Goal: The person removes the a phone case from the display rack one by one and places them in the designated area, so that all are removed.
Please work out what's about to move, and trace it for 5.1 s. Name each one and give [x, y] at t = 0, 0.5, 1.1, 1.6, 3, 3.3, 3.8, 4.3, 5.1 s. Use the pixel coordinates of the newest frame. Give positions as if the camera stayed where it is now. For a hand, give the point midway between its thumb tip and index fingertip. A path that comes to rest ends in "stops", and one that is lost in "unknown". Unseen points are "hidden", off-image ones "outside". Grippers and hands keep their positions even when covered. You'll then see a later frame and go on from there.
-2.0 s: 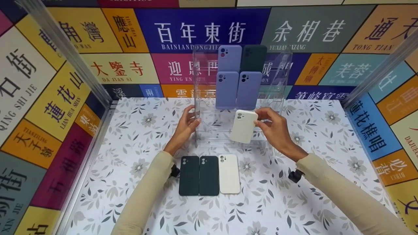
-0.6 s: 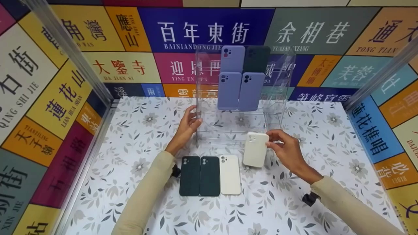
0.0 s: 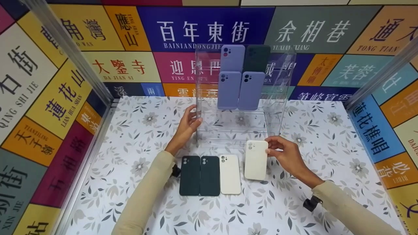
cream white phone case: [256, 160] [255, 171] [253, 175] [251, 175] [245, 172] stops
right hand: [269, 143] [266, 151] [263, 156] [260, 155] [254, 153] [257, 150] [263, 141] [271, 129] [279, 105]

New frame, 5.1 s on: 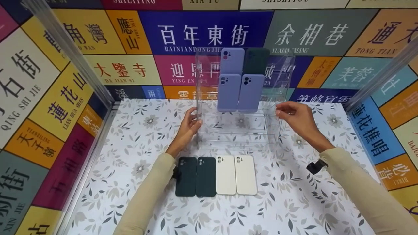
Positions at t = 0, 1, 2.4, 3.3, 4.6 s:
lavender phone case: [251, 93] [251, 93] [251, 93] [252, 96] [260, 110]
right hand: [279, 107] [273, 88] [264, 79] [266, 81] [277, 96]

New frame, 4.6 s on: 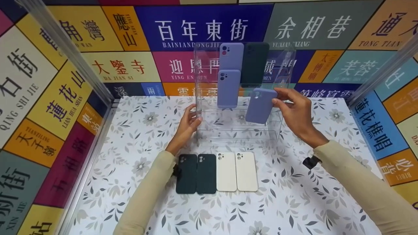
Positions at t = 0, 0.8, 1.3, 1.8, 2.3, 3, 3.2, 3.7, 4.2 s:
lavender phone case: [260, 106] [262, 119] [265, 128] [270, 136] [272, 147] [273, 161] [273, 165] [270, 170] [267, 171]
right hand: [277, 92] [278, 105] [279, 113] [284, 120] [285, 128] [285, 140] [283, 143] [278, 149] [276, 150]

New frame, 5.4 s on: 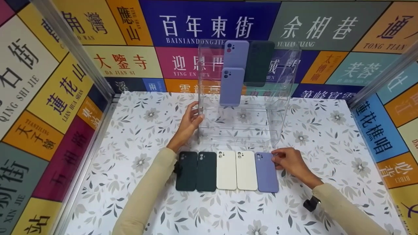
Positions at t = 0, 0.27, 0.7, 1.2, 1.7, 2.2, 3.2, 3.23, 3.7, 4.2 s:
right hand: [276, 152] [278, 149] [283, 139] [287, 128] [287, 119] [285, 110] [270, 96] [269, 96] [264, 89] [258, 80]

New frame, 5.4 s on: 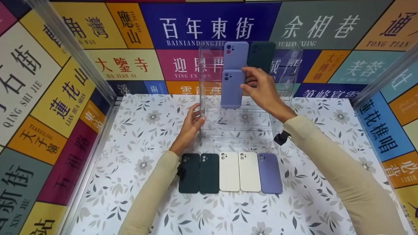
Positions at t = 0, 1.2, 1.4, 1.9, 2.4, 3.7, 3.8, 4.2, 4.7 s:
lavender phone case: [233, 89] [263, 99] [267, 102] [273, 107] [276, 113] [289, 130] [289, 132] [289, 140] [291, 151]
right hand: [245, 75] [281, 87] [286, 90] [292, 95] [295, 101] [307, 116] [307, 117] [306, 124] [304, 133]

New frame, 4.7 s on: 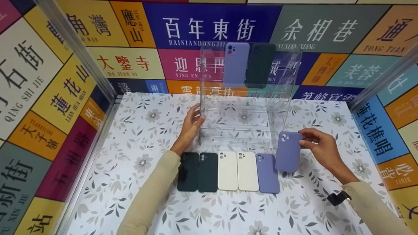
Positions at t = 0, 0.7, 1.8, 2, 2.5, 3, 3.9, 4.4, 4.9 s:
lavender phone case: [289, 151] [290, 169] [288, 174] [288, 174] [287, 174] [283, 173] stops
right hand: [302, 134] [298, 148] [294, 154] [294, 155] [294, 155] [290, 154] [305, 126] [310, 116] [309, 104]

